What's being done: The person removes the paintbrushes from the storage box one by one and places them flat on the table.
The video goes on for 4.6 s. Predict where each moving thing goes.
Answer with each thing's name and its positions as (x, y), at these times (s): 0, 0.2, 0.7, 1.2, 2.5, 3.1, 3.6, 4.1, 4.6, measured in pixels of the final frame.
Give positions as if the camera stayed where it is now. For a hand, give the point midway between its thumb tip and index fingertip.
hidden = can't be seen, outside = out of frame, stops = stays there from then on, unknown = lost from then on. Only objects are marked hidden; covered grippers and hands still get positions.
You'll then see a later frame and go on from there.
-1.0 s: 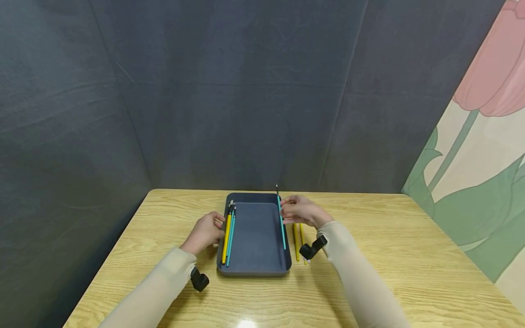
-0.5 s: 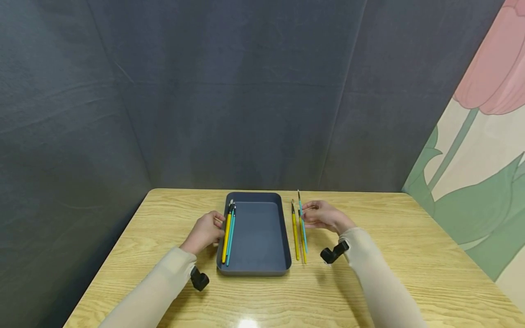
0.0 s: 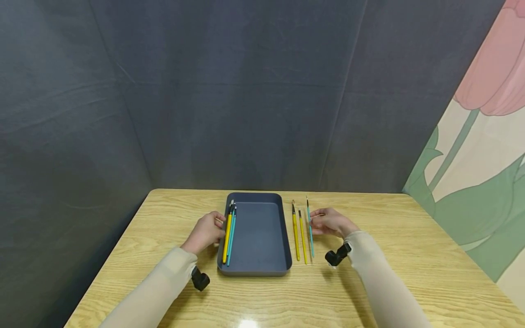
right hand: (316, 220) (315, 222) (314, 226) (312, 229) (313, 229) (311, 218) (298, 211) (278, 208) (259, 211)

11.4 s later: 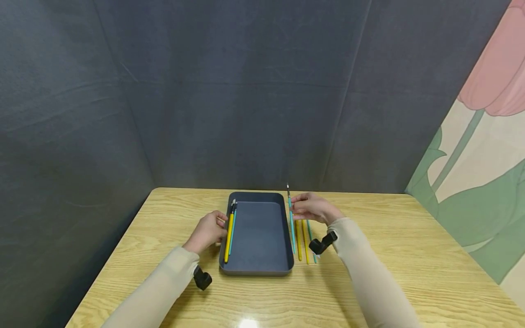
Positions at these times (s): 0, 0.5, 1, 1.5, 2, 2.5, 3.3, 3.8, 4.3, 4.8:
thicker teal paintbrush: (291, 220) (312, 227) (318, 233) (315, 233) (316, 235) (316, 236) (315, 236) (313, 240) stops
right hand: (297, 206) (316, 210) (323, 219) (320, 222) (319, 224) (318, 225) (319, 225) (319, 225) (318, 224) (310, 213)

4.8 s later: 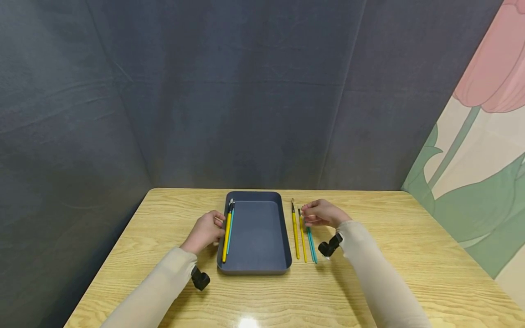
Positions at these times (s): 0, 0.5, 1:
right hand: (308, 212) (291, 207) (270, 204)

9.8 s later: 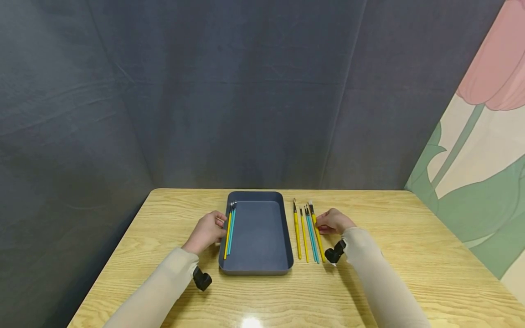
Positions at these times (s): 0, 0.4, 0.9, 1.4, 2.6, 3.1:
right hand: (321, 224) (320, 224) (321, 224) (321, 225) (297, 206) (273, 200)

